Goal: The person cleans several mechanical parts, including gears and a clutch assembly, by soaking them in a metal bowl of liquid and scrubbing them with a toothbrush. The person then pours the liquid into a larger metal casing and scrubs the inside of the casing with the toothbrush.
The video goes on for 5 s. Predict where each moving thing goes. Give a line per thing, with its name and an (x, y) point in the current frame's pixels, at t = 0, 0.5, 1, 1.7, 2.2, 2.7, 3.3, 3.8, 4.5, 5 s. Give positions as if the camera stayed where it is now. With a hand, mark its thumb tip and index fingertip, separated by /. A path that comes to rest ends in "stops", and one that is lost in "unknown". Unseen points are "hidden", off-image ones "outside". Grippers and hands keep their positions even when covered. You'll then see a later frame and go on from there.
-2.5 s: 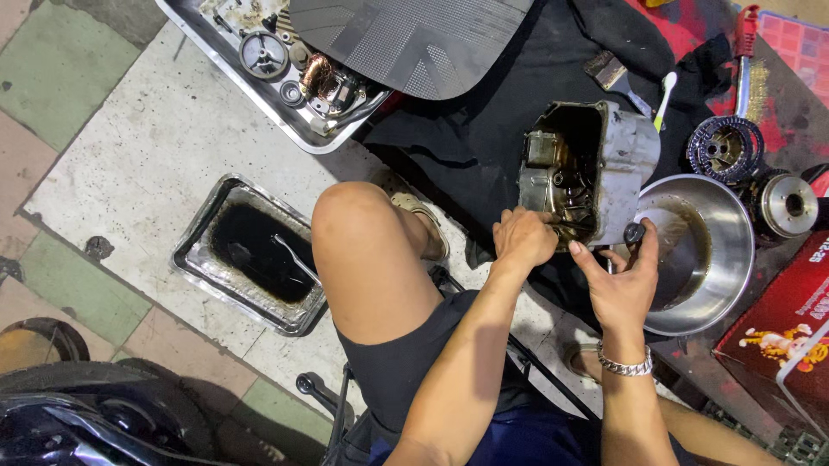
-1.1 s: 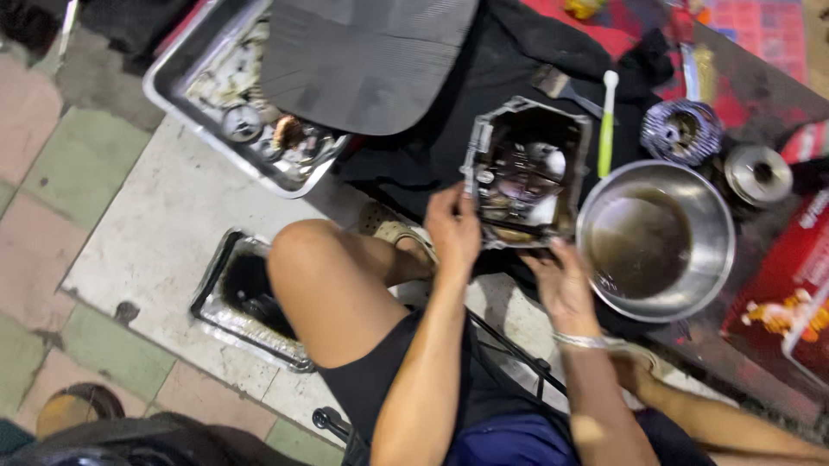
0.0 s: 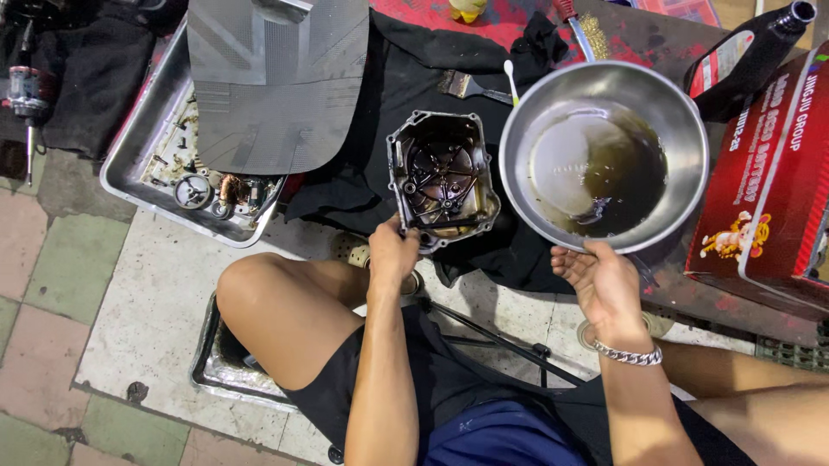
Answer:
oily gray metal engine casing: (443, 179) (429, 186) (434, 194) (439, 183) (437, 192) (437, 177) (432, 183) (432, 189) (452, 162) (469, 153)
round stainless steel bowl: (602, 157) (534, 113) (501, 98) (444, 123) (485, 106) (596, 209) stops
green and white toothbrush: (513, 85) (513, 85) (513, 85) (513, 85) (513, 85) (513, 85) (513, 85) (513, 117) (512, 156) (498, 186)
left hand: (413, 229)/(406, 209) (429, 232)/(405, 214) (424, 225)/(401, 208) (422, 225)/(404, 208) (420, 226)/(399, 208) (396, 222)/(382, 203) (403, 225)/(371, 205) (388, 191)/(371, 185) (406, 171)/(400, 158) (431, 148)/(425, 133)
right hand: (588, 240)/(567, 243) (536, 205)/(512, 214) (523, 188)/(508, 203) (512, 196)/(537, 157) (529, 191)/(522, 197) (593, 280)/(573, 285) (552, 307)/(541, 327) (512, 153)/(527, 137) (527, 183)/(532, 163) (514, 199)/(511, 193)

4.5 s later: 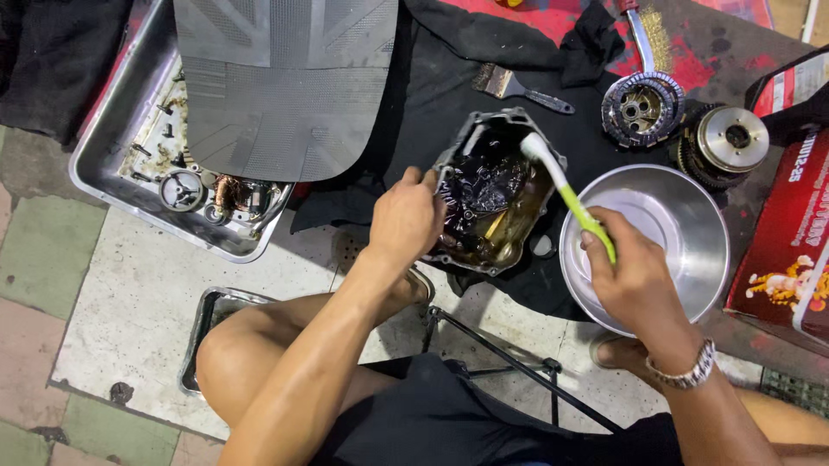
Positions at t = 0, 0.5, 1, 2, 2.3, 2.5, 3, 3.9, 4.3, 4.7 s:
oily gray metal engine casing: (495, 192) (520, 191) (518, 179) (528, 188) (519, 180) (496, 174) (503, 173) (599, 198) (649, 252) (654, 250)
green and white toothbrush: (569, 197) (542, 221) (531, 218) (588, 208) (582, 221) (551, 223) (538, 221) (711, 280) (713, 305) (698, 330)
left hand: (440, 197)/(433, 181) (476, 180)/(469, 160) (473, 177)/(465, 157) (501, 184)/(488, 157) (483, 163)/(473, 141) (467, 156)/(461, 133) (484, 159)/(479, 131) (560, 170)/(537, 141) (636, 220)/(622, 189) (637, 222)/(652, 193)
right hand: (585, 234)/(590, 209) (559, 239)/(555, 229) (541, 241)/(538, 233) (607, 240)/(598, 227) (603, 250)/(598, 231) (568, 252)/(568, 233) (549, 247)/(548, 233) (701, 305)/(700, 301) (697, 328)/(686, 322) (693, 358)/(709, 343)

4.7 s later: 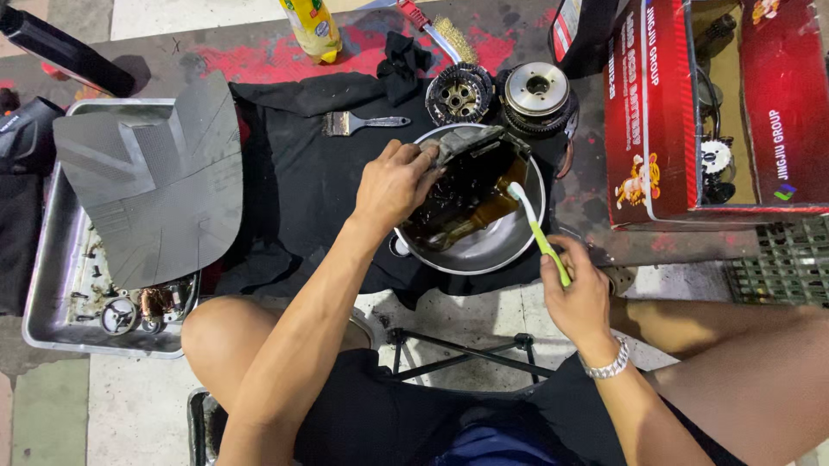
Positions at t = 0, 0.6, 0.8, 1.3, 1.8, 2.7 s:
oily gray metal engine casing: (464, 188) (469, 185) (471, 189) (472, 198) (485, 201) (485, 203)
green and white toothbrush: (539, 233) (517, 225) (495, 233) (538, 237) (505, 237) (544, 245)
left hand: (438, 173)/(436, 147) (446, 181)/(442, 148) (447, 180)/(443, 148) (445, 181)/(443, 152) (432, 192)/(445, 162) (435, 195)/(448, 161)
right hand: (545, 258)/(552, 239) (517, 252)/(520, 238) (506, 257)/(510, 245) (538, 264)/(544, 251) (511, 258)/(515, 246) (548, 273)/(549, 256)

